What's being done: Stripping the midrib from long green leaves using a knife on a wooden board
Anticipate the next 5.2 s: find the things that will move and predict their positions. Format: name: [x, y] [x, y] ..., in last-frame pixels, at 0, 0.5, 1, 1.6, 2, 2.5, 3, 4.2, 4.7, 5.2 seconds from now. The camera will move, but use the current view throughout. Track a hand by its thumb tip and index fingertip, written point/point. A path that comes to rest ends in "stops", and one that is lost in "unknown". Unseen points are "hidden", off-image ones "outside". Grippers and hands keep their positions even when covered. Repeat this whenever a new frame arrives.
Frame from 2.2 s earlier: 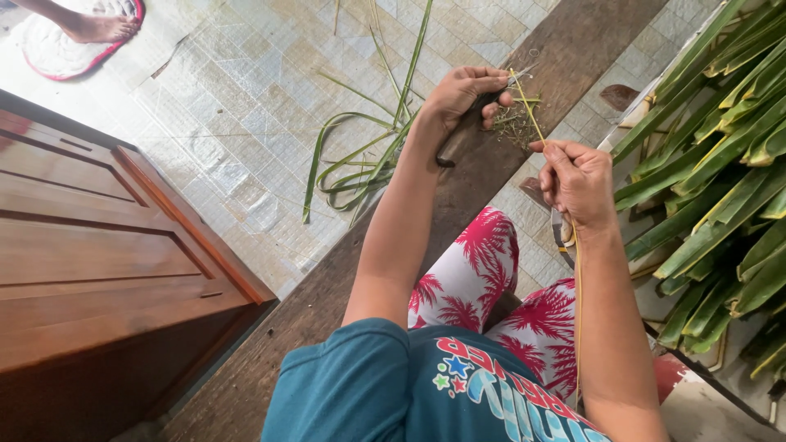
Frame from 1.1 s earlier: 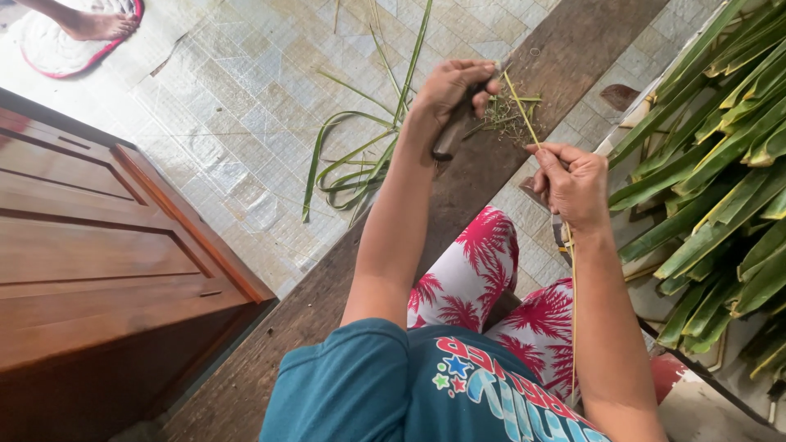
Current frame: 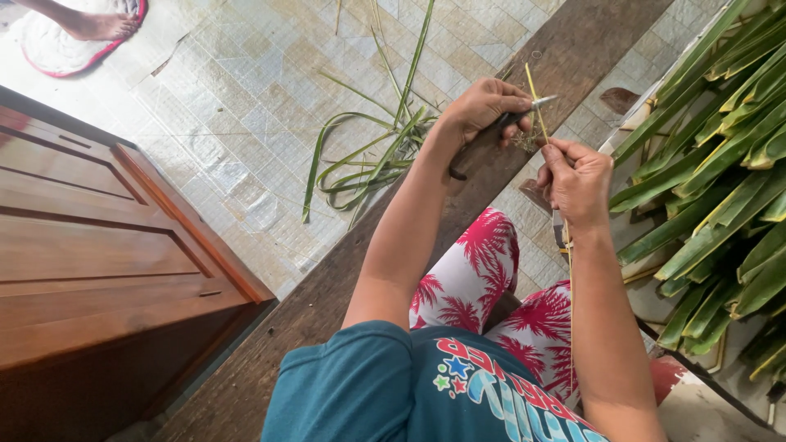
knife with dark wooden handle: [496, 128] [481, 112] [495, 121] [464, 107] [504, 116] [526, 123] [566, 121] [506, 146] [476, 76] [497, 117]
thin yellow leaf midrib: [564, 215] [563, 215] [563, 215] [565, 218] [561, 185] [571, 185] [594, 181] [600, 186] [597, 187] [596, 199]
small pile of leaf shavings: [526, 135] [526, 135] [526, 135] [526, 135] [526, 135] [526, 135] [526, 135] [526, 104] [534, 87] [534, 87]
left hand: [529, 103]/[534, 107] [508, 83]/[519, 79] [523, 97]/[528, 97] [482, 67]/[492, 63] [506, 66]/[514, 65] [522, 64]/[528, 61] [503, 17]/[494, 38] [501, 161]/[520, 147] [480, 85]/[493, 71] [498, 125]/[523, 118]
right hand: [546, 149]/[541, 142] [546, 147]/[542, 139] [545, 149]/[540, 140] [544, 156]/[539, 147] [565, 136]/[558, 134] [549, 149]/[539, 159] [585, 141]/[576, 152] [631, 139]/[599, 143] [608, 151]/[587, 146] [610, 156]/[589, 151]

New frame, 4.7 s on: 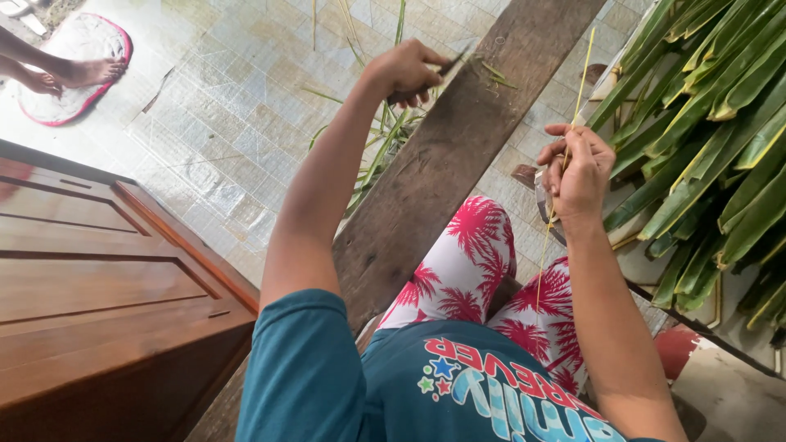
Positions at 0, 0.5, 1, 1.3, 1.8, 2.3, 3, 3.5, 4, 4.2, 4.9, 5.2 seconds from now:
knife with dark wooden handle: [436, 74] [463, 111] [464, 102] [467, 87] [471, 111] [447, 99] [535, 78] [535, 127] [392, 102] [289, 149] [257, 264] [255, 264]
thin yellow leaf midrib: [564, 169] [564, 181] [565, 176] [562, 172] [559, 171] [560, 172] [550, 188] [537, 168] [511, 68] hidden hidden hidden
left hand: [441, 82]/[453, 66] [464, 119]/[489, 109] [474, 104]/[491, 91] [478, 88]/[488, 74] [477, 116]/[495, 101] [456, 104]/[478, 84] [513, 100]/[534, 97] [523, 147]/[519, 141] [399, 106]/[392, 109] [304, 150]/[302, 155] [240, 252]/[247, 250] [244, 247]/[245, 250]
right hand: [570, 133]/[549, 130] [572, 137]/[552, 135] [571, 134]/[550, 131] [568, 136]/[549, 134] [566, 137]/[546, 133] [565, 139]/[547, 135] [536, 148]/[521, 147] [542, 179]/[532, 177] [691, 185]/[680, 171] [658, 183]/[653, 172] [602, 229]/[610, 206] [585, 233]/[593, 209]

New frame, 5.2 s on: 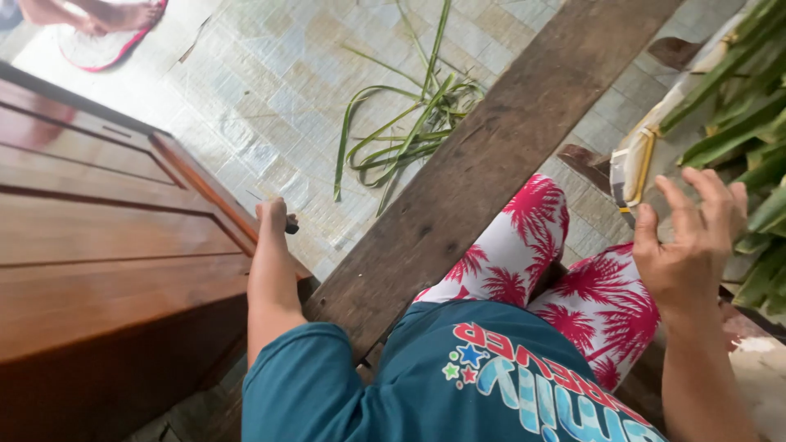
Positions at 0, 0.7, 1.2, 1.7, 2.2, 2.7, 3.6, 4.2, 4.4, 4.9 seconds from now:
knife with dark wooden handle: [287, 221] [546, 42] [622, 98] [651, 99] [647, 107] [612, 79] [613, 92] [581, 144] stops
long green palm leaf: hidden outside outside outside outside [681, 73] [664, 64] [665, 60] [662, 60] [657, 57]
left hand: [278, 203]/[279, 207] outside/[581, 18] [653, 62]/[664, 82] [672, 88]/[673, 98] [679, 88]/[686, 97] [653, 56]/[668, 69] [641, 60]/[645, 68] [597, 128]/[623, 121] [595, 132]/[625, 127] [596, 132]/[619, 128]
right hand: [646, 204]/[660, 179] outside outside outside outside [683, 200]/[663, 180] [661, 123]/[647, 129] [652, 117]/[642, 125] [651, 120]/[642, 126] [647, 122]/[637, 126]

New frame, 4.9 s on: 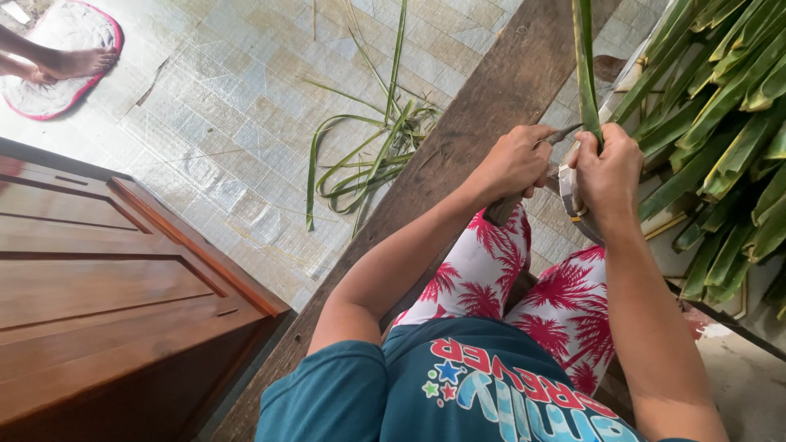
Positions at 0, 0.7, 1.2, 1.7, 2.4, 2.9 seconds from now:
knife with dark wooden handle: [528, 162] [527, 163] [521, 172] [506, 144] [476, 107] [446, 74]
long green palm leaf: [587, 80] [585, 81] [548, 73] [514, 84] [514, 98] [528, 111]
left hand: [542, 151]/[563, 144] [541, 152]/[561, 145] [536, 147]/[554, 145] [519, 118]/[530, 124] [491, 84]/[497, 93] [459, 50]/[462, 61]
right hand: [586, 137]/[579, 142] [588, 138]/[585, 144] [569, 147]/[568, 154] [566, 179]/[574, 180] [603, 212]/[608, 207] [642, 235]/[640, 231]

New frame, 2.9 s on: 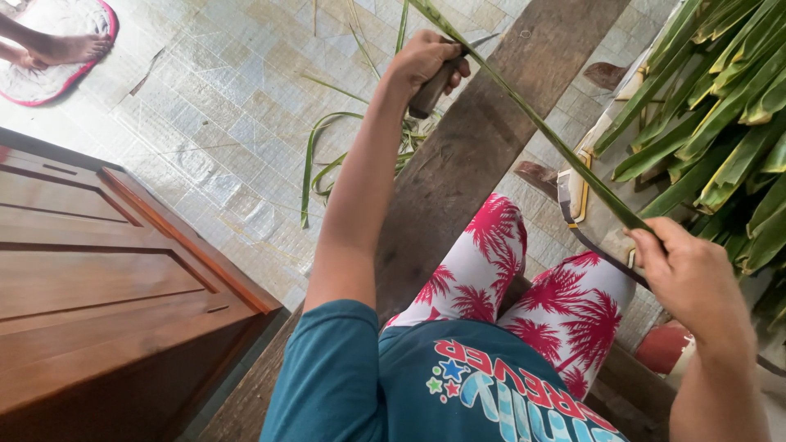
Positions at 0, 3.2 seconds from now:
knife with dark wooden handle: [447, 71] [418, 48]
long green palm leaf: [528, 110] [672, 93]
left hand: [461, 47]/[464, 59] [426, 5]/[436, 13]
right hand: [637, 237]/[635, 233] [708, 226]/[696, 212]

